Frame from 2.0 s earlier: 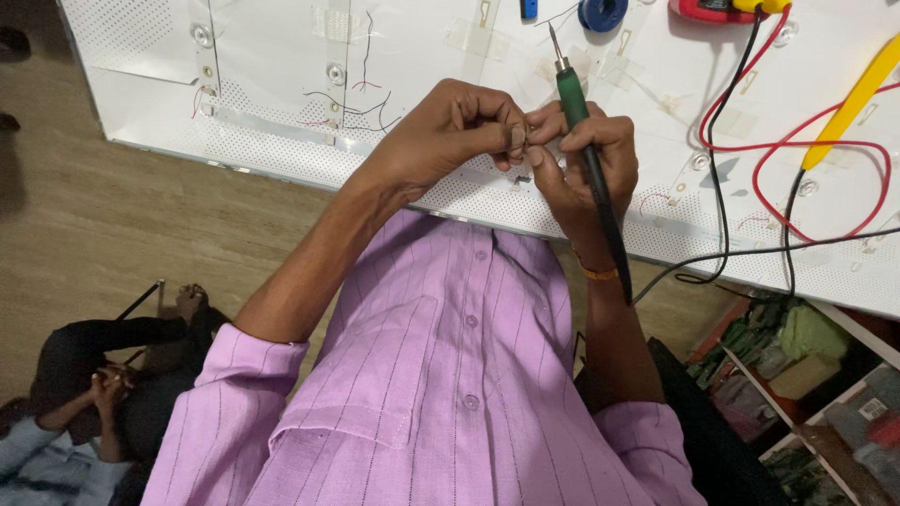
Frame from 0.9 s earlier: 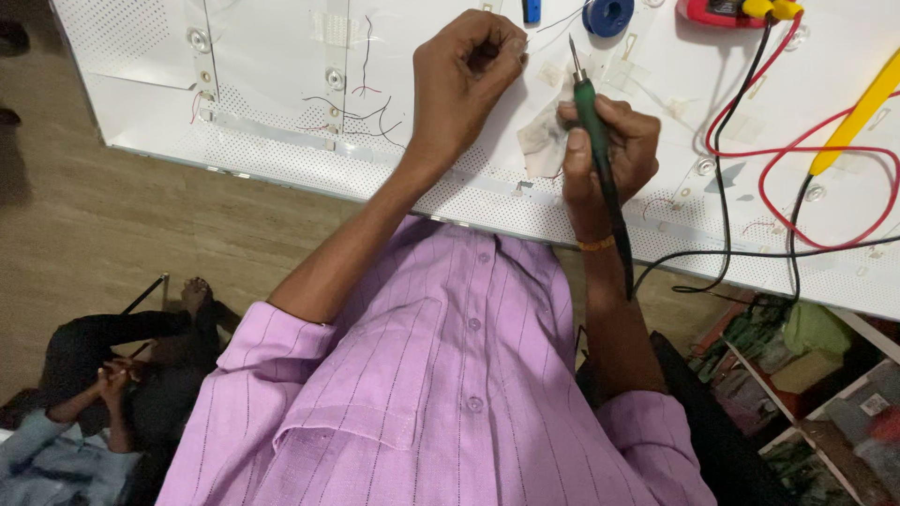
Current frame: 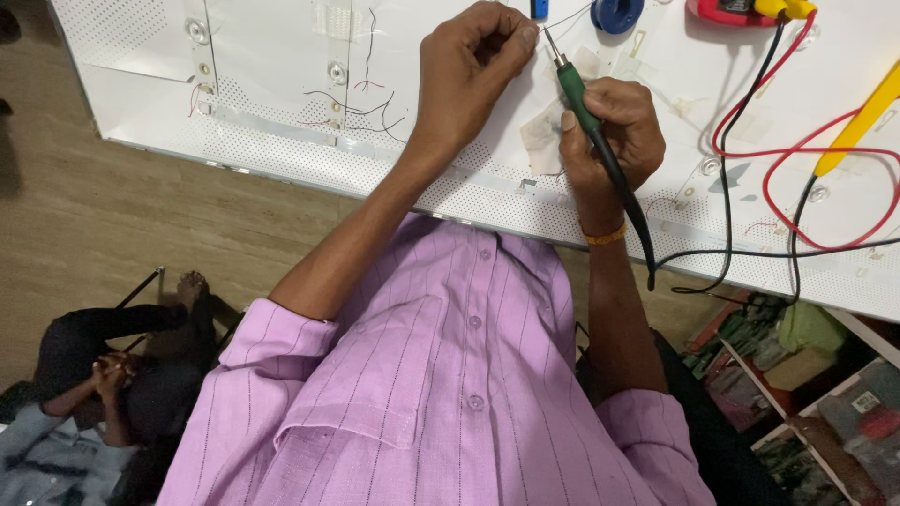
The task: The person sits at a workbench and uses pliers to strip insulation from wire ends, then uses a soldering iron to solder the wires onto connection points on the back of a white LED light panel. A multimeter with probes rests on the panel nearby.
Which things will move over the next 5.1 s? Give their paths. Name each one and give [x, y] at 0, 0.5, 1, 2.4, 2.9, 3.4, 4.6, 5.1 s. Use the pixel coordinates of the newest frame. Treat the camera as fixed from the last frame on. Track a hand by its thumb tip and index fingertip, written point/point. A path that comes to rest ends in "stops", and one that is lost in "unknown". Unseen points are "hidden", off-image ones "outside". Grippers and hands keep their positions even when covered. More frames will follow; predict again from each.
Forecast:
green and black soldering iron: [592, 132] [592, 132] [591, 132] [590, 135] [629, 141] [609, 149] [638, 170] [605, 153]
short thin wire piece: [539, 28] [539, 30] [538, 32] [537, 32] hidden hidden [489, 115] [522, 48]
left hand: [530, 31]/[528, 39] [530, 31]/[527, 42] [527, 32]/[523, 43] [527, 33]/[521, 46] [521, 53]/[510, 55] [537, 144]/[526, 128] [500, 117]/[493, 115] [520, 51]/[516, 38]
right hand: [572, 112]/[593, 99] [572, 111]/[592, 101] [571, 110]/[591, 104] [573, 112]/[582, 114] [605, 123]/[620, 108] [540, 138]/[579, 134] [599, 153]/[628, 153] [586, 131]/[623, 102]

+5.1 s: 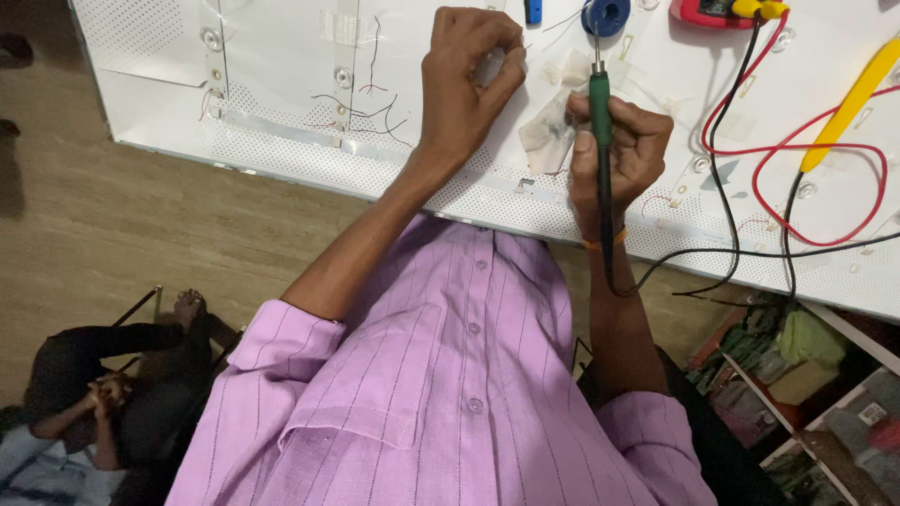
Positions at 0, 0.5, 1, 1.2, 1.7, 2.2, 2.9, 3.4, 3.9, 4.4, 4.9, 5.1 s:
green and black soldering iron: [603, 149] [591, 136] [589, 136] [587, 137] [588, 137] [588, 136] [586, 135] [597, 135] [838, 381] [656, 317] [359, 124] [325, 92]
short thin wire piece: [520, 51] [528, 38] [529, 36] [531, 36] [530, 36] [530, 35] [531, 34] [525, 32] [429, 72] [336, 151] [205, 103] [219, 86]
left hand: [519, 53]/[514, 41] [526, 47]/[521, 39] [525, 47]/[520, 38] [526, 48]/[523, 39] [525, 45]/[522, 36] [525, 46]/[522, 37] [526, 44]/[524, 34] [525, 41]/[520, 30] [423, 80]/[422, 77] [335, 155]/[329, 148] [227, 110]/[211, 103] [243, 97]/[225, 89]
right hand: [584, 127]/[618, 99] [571, 118]/[587, 99] [568, 120]/[577, 105] [568, 120]/[572, 106] [568, 120]/[570, 105] [569, 121]/[573, 106] [565, 120]/[569, 101] [577, 120]/[587, 101] [831, 378]/[854, 353] [652, 307]/[672, 275] [342, 121]/[332, 90] [304, 90]/[293, 62]

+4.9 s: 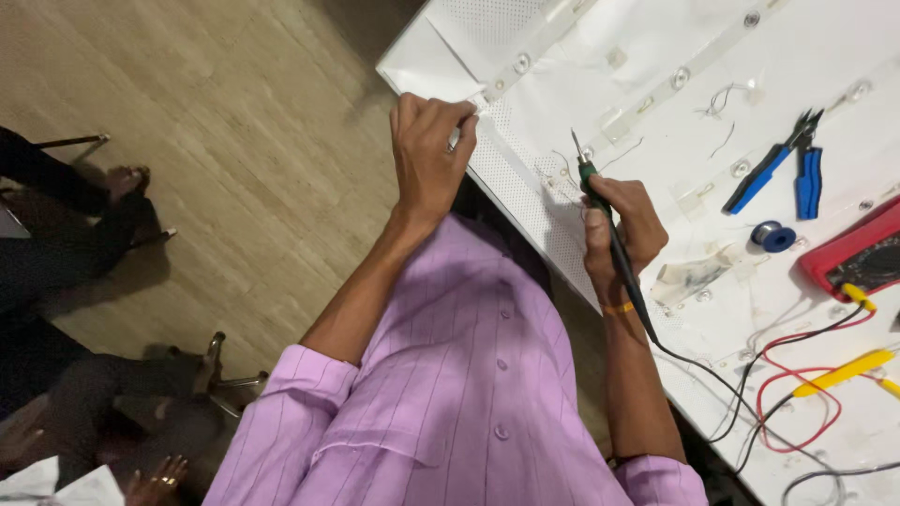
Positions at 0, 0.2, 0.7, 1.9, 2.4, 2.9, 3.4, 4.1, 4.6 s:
green and black soldering iron: [603, 218] [582, 175] [566, 166] [547, 171] [551, 167] [549, 168] [734, 223] [795, 350] [781, 328]
short thin wire piece: [475, 111] [486, 104] [490, 105] [494, 104] [494, 102] [494, 102] [481, 114] [474, 127] [474, 127]
left hand: [476, 121]/[474, 111] [486, 116]/[484, 105] [492, 113]/[488, 113] [495, 113]/[489, 106] [494, 113]/[490, 105] [494, 112]/[488, 105] [500, 125]/[488, 109] [672, 179]/[686, 170] [704, 167]/[713, 161]
right hand: [593, 207]/[598, 181] [568, 162]/[572, 137] [548, 156]/[559, 133] [533, 162]/[530, 145] [538, 161]/[535, 144] [537, 162]/[533, 144] [713, 212]/[748, 201] [796, 327]/[832, 328] [777, 313]/[816, 309]

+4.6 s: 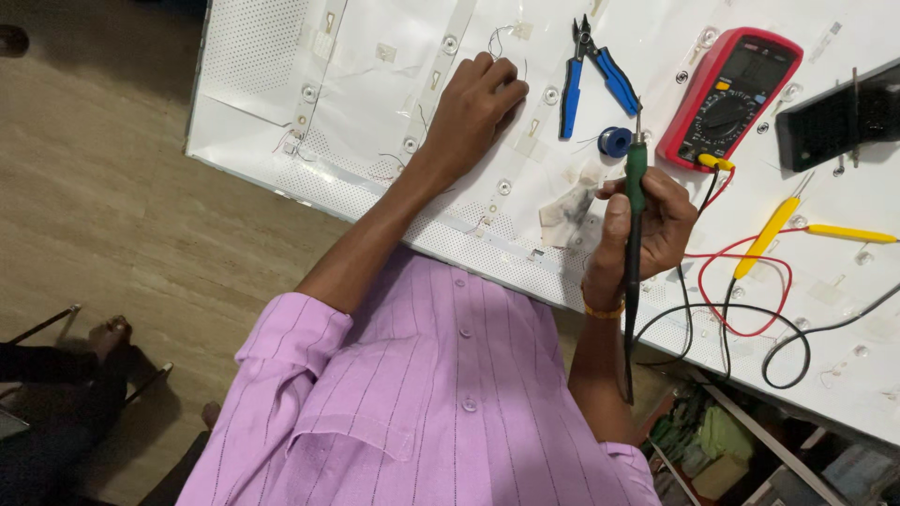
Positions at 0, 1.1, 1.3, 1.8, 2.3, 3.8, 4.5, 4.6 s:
green and black soldering iron: [634, 214] [601, 230] [598, 239] [600, 236] [587, 228] [602, 239] [508, 209] [478, 201]
short thin wire piece: [526, 70] [561, 201] [548, 194] [564, 147] [566, 146] [553, 144] [303, 164] [294, 164]
left hand: [521, 99]/[522, 91] [548, 211]/[555, 194] [544, 198]/[546, 189] [557, 161]/[552, 156] [559, 156]/[555, 149] [542, 153]/[540, 146] [311, 173]/[301, 159] [296, 171]/[287, 160]
right hand: [624, 202]/[654, 182] [563, 206]/[592, 205] [574, 220]/[594, 213] [590, 220]/[608, 208] [573, 213]/[590, 201] [587, 225]/[608, 213] [490, 202]/[501, 182] [460, 196]/[466, 176]

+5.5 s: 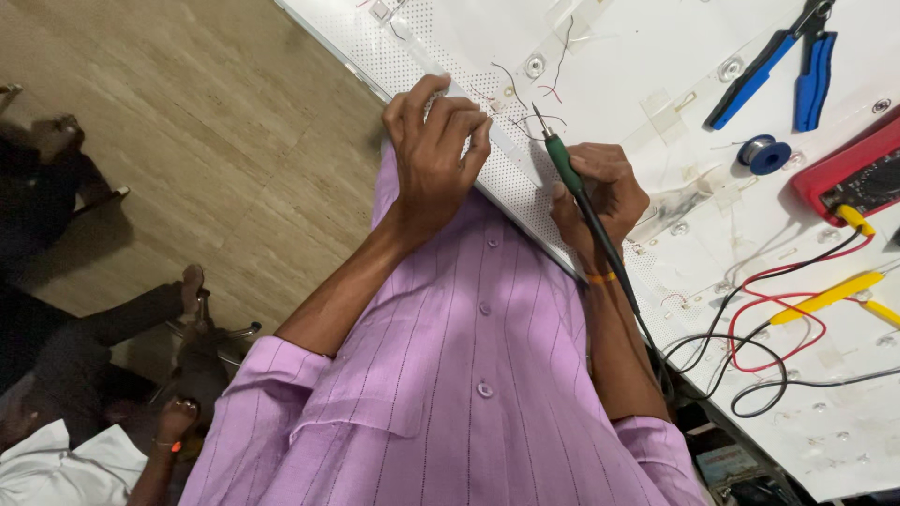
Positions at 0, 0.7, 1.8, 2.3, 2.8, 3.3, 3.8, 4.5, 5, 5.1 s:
green and black soldering iron: [578, 193] [580, 188] [588, 178] [574, 176] stops
right hand: [557, 177]/[578, 161] [560, 171]/[576, 158] [566, 169]/[571, 148] [550, 166]/[562, 147] stops

